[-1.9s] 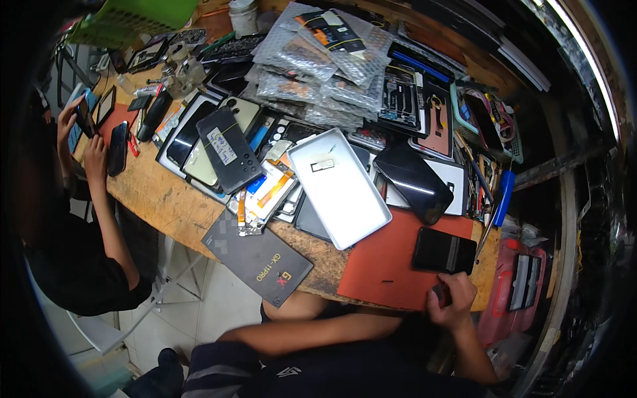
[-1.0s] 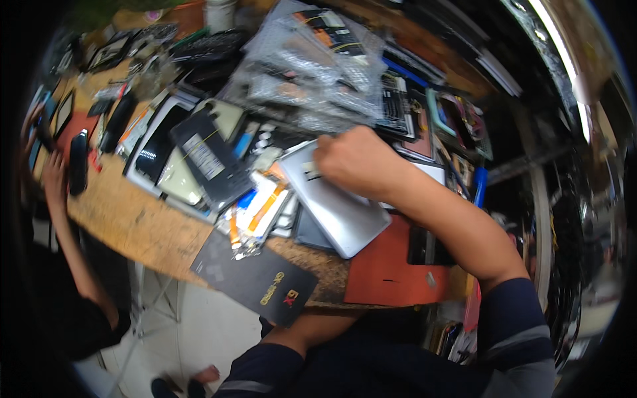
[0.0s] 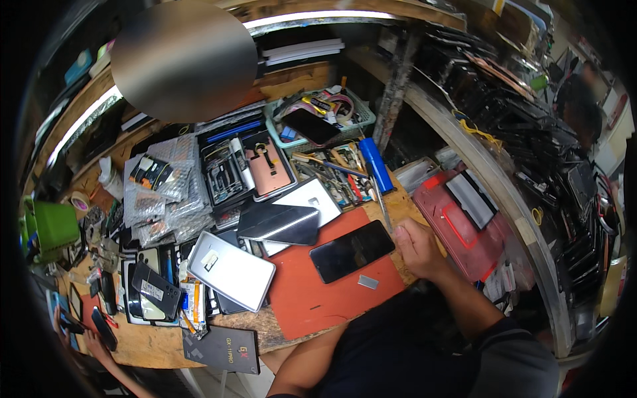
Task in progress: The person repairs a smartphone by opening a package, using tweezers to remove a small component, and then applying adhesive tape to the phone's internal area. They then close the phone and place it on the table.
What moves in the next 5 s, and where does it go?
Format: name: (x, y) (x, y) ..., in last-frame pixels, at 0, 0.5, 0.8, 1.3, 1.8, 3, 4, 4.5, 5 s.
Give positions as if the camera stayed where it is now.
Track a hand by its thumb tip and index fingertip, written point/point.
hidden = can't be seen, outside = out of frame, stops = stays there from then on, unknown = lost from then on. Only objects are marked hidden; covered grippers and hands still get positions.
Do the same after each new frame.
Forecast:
blue-green waste basket with plastic liner: hidden hidden hidden (215, 331) (257, 360) (261, 378) stops
blue battery package: hidden hidden hidden hidden hidden (252, 396) (240, 393) (250, 385) (263, 372)
left hand: (352, 290)/(343, 288) (355, 364)/(346, 358) (205, 339)/(213, 334) (218, 342)/(217, 338) (276, 386)/(273, 387) outside outside (234, 389)/(229, 390) (301, 385)/(300, 383)
right hand: (398, 227)/(398, 240) (405, 233)/(403, 230) (442, 197)/(440, 190) (343, 373)/(323, 383) (312, 368)/(299, 373) (235, 378)/(233, 372) (240, 369)/(243, 369) (238, 380)/(239, 377) (316, 377)/(321, 383)

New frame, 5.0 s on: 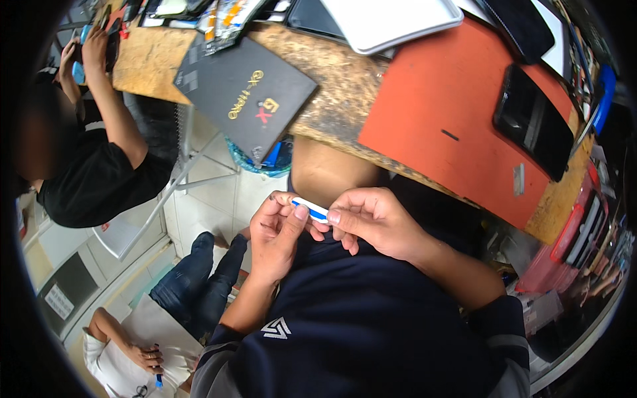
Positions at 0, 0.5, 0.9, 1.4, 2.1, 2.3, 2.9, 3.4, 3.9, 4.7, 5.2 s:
small white and blue cardboard strip: (311, 210) (342, 203) (354, 201) (350, 204) (353, 195) (349, 202) (346, 207) (326, 207) (343, 176) (353, 180) (205, 180)
red-handled flush cutters: (585, 82) (585, 82) (585, 82) (585, 82) (585, 82) (585, 82) (585, 82) (585, 82) (571, 71) (433, 223) (270, 183)
left hand: (300, 206)/(301, 200) (342, 211)/(334, 194) (338, 206)/(337, 194) (340, 205)/(347, 195) (343, 212)/(343, 206) (327, 203)/(330, 187) (339, 207)/(336, 202) (329, 205)/(313, 203) (346, 184)/(336, 169) (336, 186)/(327, 191) (212, 187)/(199, 177)
right hand: (328, 213)/(324, 223) (362, 213)/(357, 211) (359, 209)/(356, 206) (356, 209)/(353, 203) (358, 193)/(354, 192) (357, 200)/(353, 203) (356, 208)/(355, 202) (444, 216)/(456, 212) (571, 65)/(578, 52) (390, 230)/(398, 220) (269, 194)/(264, 176)

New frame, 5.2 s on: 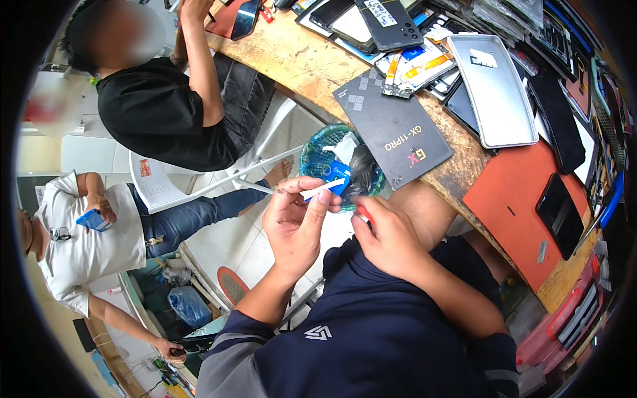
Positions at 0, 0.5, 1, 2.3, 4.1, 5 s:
small white and blue cardboard strip: (322, 188) (421, 232) (424, 199) (421, 207) (433, 209) (441, 193)
red-handled flush cutters: (363, 213) (462, 234) (451, 229) (428, 219) (472, 223) (480, 215)
left hand: (325, 196)/(317, 182) (415, 237)/(419, 218) (424, 204)/(414, 176) (419, 210)/(395, 154) (423, 207)/(419, 182) (437, 195)/(441, 170)
right hand: (358, 222)/(358, 206) (431, 232)/(431, 230) (455, 236)/(441, 212) (431, 224)/(428, 215) (458, 215)/(452, 206) (480, 223)/(470, 213)

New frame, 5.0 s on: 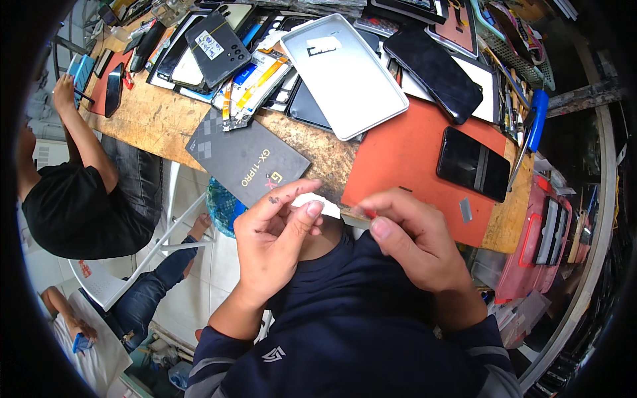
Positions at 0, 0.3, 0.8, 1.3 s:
red-handled flush cutters: (366, 213) (355, 226) stops
right hand: (365, 223)/(355, 214) (363, 222)/(347, 238) stops

